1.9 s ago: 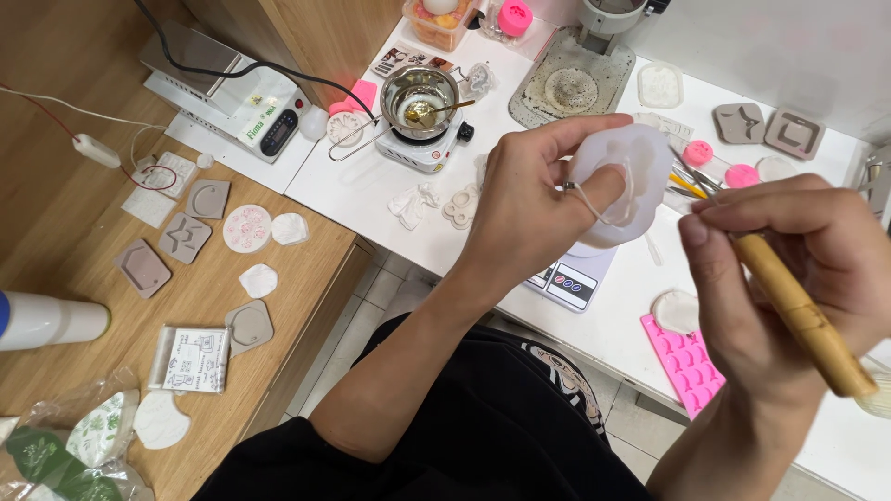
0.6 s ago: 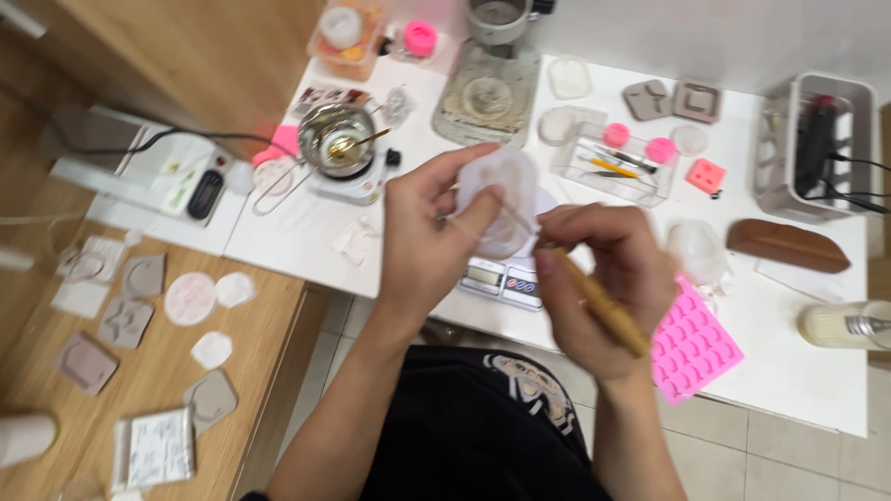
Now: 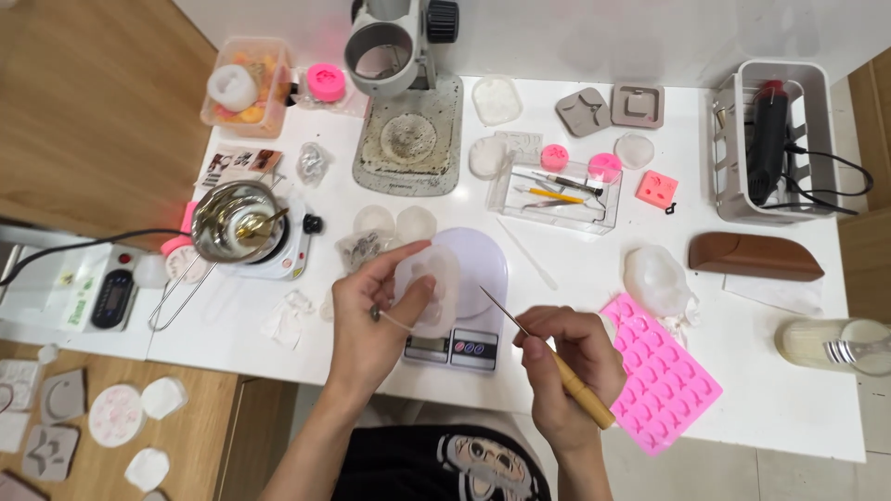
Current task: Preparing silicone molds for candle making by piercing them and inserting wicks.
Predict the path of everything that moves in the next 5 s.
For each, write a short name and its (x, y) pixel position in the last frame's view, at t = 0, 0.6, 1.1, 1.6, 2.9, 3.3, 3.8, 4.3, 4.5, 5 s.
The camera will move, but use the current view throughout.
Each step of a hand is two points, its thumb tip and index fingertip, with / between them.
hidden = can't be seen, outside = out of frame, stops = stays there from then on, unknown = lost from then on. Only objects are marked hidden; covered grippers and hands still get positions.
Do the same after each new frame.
translucent white silicone mold: (427, 289) (425, 272) (464, 266) (495, 326) (422, 461) stops
wooden-handled awl: (554, 363) (585, 324) (599, 312) (596, 436) outside outside outside outside outside outside
white candle wick with metal tab: (401, 326) (403, 307) (443, 300) (480, 367) (424, 493) (414, 492) (415, 485) (405, 482) (404, 482) (399, 476)
left hand: (430, 289)/(429, 248) (429, 267)/(430, 235) (469, 266)/(468, 230) (486, 328)/(488, 269) (395, 487)/(419, 380) (388, 487)/(415, 381) (401, 478)/(426, 383) (399, 472)/(423, 380) (396, 473)/(421, 381) (391, 467)/(424, 380)
right hand: (528, 345)/(538, 333) (567, 309)/(571, 301) (570, 312)/(591, 288) (576, 383)/(596, 414) outside outside (522, 499)/outside outside outside (496, 499)/outside

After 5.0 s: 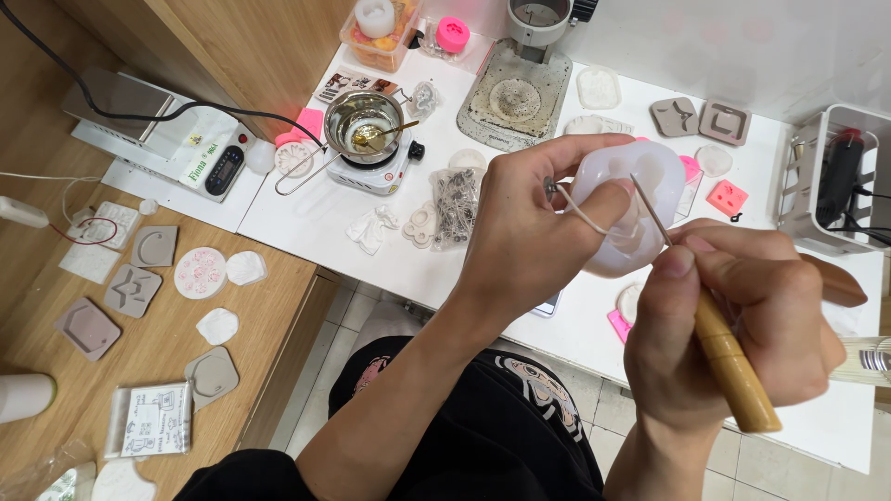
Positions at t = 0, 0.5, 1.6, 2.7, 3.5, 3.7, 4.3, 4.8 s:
translucent white silicone mold: (628, 207) (618, 204) (615, 198) (612, 201) (608, 200) (609, 199) (618, 195) (605, 147)
wooden-handled awl: (704, 309) (688, 299) (673, 292) (660, 288) (651, 280) (651, 279) (642, 284) (668, 236)
left hand: (615, 197)/(634, 150) (607, 196)/(620, 148) (606, 190)/(616, 150) (607, 192)/(613, 150) (602, 188)/(606, 150) (601, 190)/(608, 148) (609, 188)/(614, 133) (615, 154)/(575, 109)
right hand: (685, 247)/(706, 279) (665, 233)/(688, 260) (686, 250)/(698, 277) (671, 244)/(684, 271) (669, 238)/(679, 264) (668, 238)/(675, 264) (661, 253)/(672, 270) (728, 278)/(678, 222)

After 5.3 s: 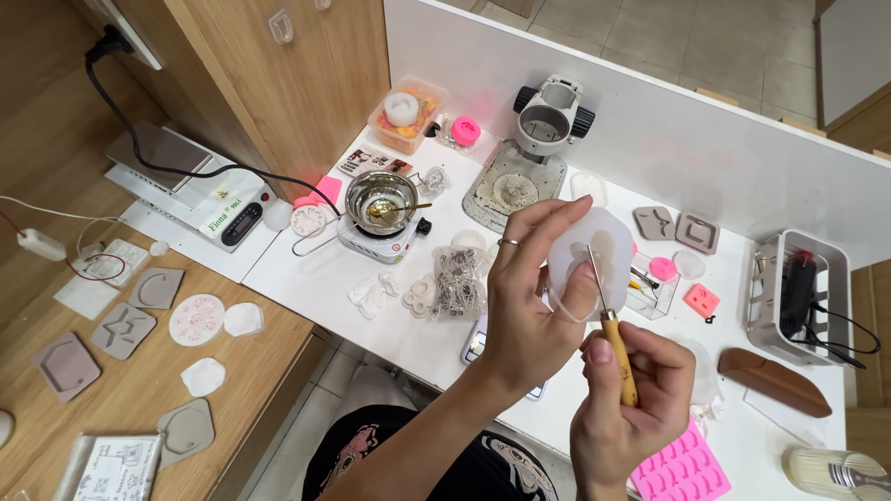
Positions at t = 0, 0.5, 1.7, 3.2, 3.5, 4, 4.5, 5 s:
translucent white silicone mold: (590, 262) (586, 268) (579, 257) (569, 263) (567, 263) (564, 263) (562, 261) (561, 257)
wooden-handled awl: (611, 327) (602, 329) (601, 309) (587, 308) (595, 301) (585, 303) (588, 303) (583, 308)
white candle wick with metal tab: (564, 309) (558, 312) (558, 293) (552, 302) (550, 303) (551, 302) (542, 293) (515, 298)
left hand: (588, 273)/(587, 208) (573, 262)/(580, 220) (566, 255)/(576, 209) (554, 263)/(570, 218) (551, 262)/(566, 215) (549, 263)/(568, 215) (551, 260)/(561, 221) (559, 254)/(559, 219)
right hand: (603, 346)/(631, 334) (595, 343)/(612, 348) (597, 320)/(610, 322) (583, 312)/(584, 323) (593, 308)/(599, 309) (580, 309)/(586, 310) (577, 312)/(589, 298) (566, 321)/(613, 297)

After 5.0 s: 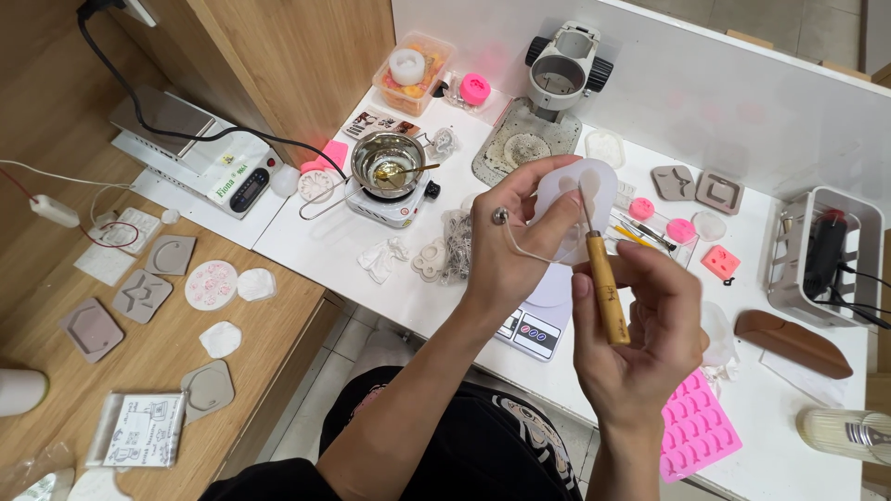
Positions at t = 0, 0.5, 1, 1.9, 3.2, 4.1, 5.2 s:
translucent white silicone mold: (576, 207) (579, 207) (581, 208) (583, 212) (580, 219) (588, 225) (593, 237)
wooden-handled awl: (600, 262) (606, 262) (611, 263) (614, 266) (632, 250) (724, 304) (668, 254)
white candle wick with metal tab: (526, 253) (530, 255) (533, 253) (545, 255) (527, 258) (535, 277) (581, 293)
left hand: (575, 204)/(575, 166) (576, 201)/(578, 165) (579, 200)/(580, 168) (582, 203)/(584, 173) (574, 197)/(581, 178) (582, 194)/(585, 185) (585, 197)/(594, 195)
right hand: (581, 276)/(633, 249) (585, 265)/(610, 251) (593, 263)/(618, 251) (597, 267)/(622, 254) (595, 253)/(607, 226) (653, 277)/(662, 276) (622, 230)/(625, 230)

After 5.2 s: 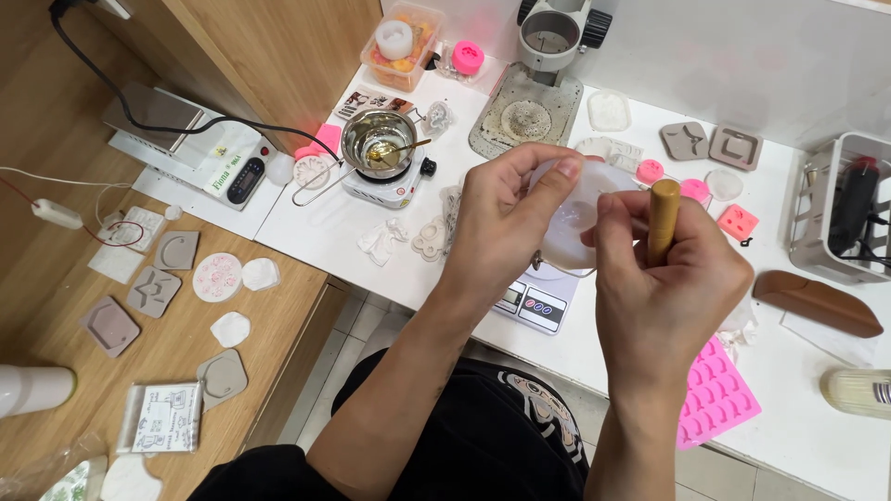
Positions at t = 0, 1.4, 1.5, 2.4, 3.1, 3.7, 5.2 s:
translucent white silicone mold: (582, 213) (581, 234) (581, 234) (582, 234) (588, 218) (586, 216) (570, 236)
wooden-handled awl: (661, 225) (643, 227) (644, 228) (633, 223) (640, 229) (651, 224) (665, 231)
white candle wick with metal tab: (571, 273) (598, 301) (599, 302) (579, 292) (585, 284) (590, 282) (619, 285)
left hand: (570, 170)/(582, 167) (579, 195)/(587, 193) (578, 194)/(586, 193) (591, 201)/(598, 196) (578, 200)/(588, 169) (565, 182)/(586, 167) (594, 210)/(594, 203)
right hand: (611, 203)/(615, 203) (608, 220)/(600, 220) (607, 220)/(599, 220) (610, 212)/(611, 211) (599, 224)/(619, 204) (606, 208)/(604, 210) (596, 218)/(594, 220)

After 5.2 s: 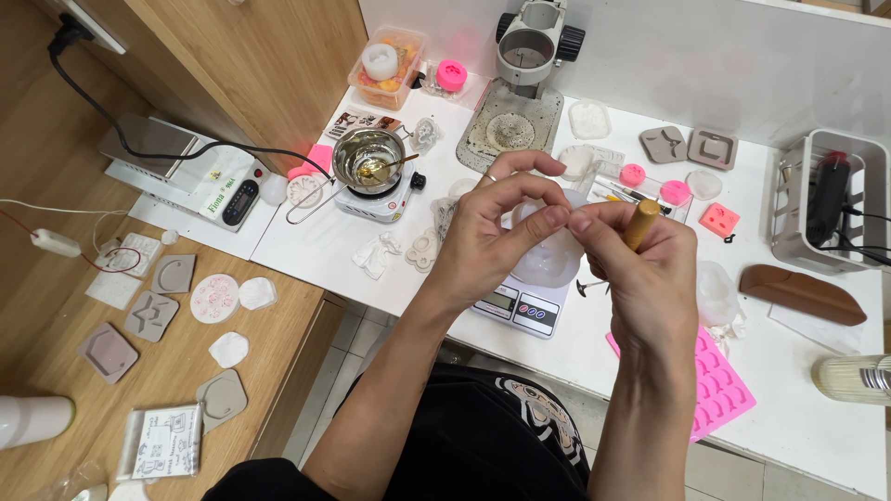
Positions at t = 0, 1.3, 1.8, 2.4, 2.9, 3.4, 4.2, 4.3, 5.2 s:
translucent white silicone mold: (548, 239) (605, 222) (593, 207) (609, 229) (606, 247) (614, 247) (616, 255) (616, 256) (589, 250)
wooden-handled awl: (638, 230) (694, 246) (660, 281) (677, 302) (670, 317) (674, 331) (636, 333) (643, 332) (620, 309)
white candle wick with metal tab: (599, 284) (636, 306) (584, 286) (613, 299) (613, 313) (609, 316) (603, 318) (606, 319) (584, 311)
left hand: (567, 213)/(567, 207) (586, 208)/(600, 181) (573, 219)/(587, 173) (559, 242)/(585, 189) (563, 261)/(597, 208) (577, 269)/(608, 214) (578, 277)/(618, 219) (572, 273)/(615, 217) (557, 260)/(595, 212)
right hand: (572, 221)/(571, 223) (634, 225)/(631, 219) (597, 232)/(603, 219) (611, 243)/(625, 228) (613, 261)/(624, 237) (621, 269)/(631, 250) (618, 272)/(623, 256) (629, 268)/(625, 261) (597, 268)/(589, 248)

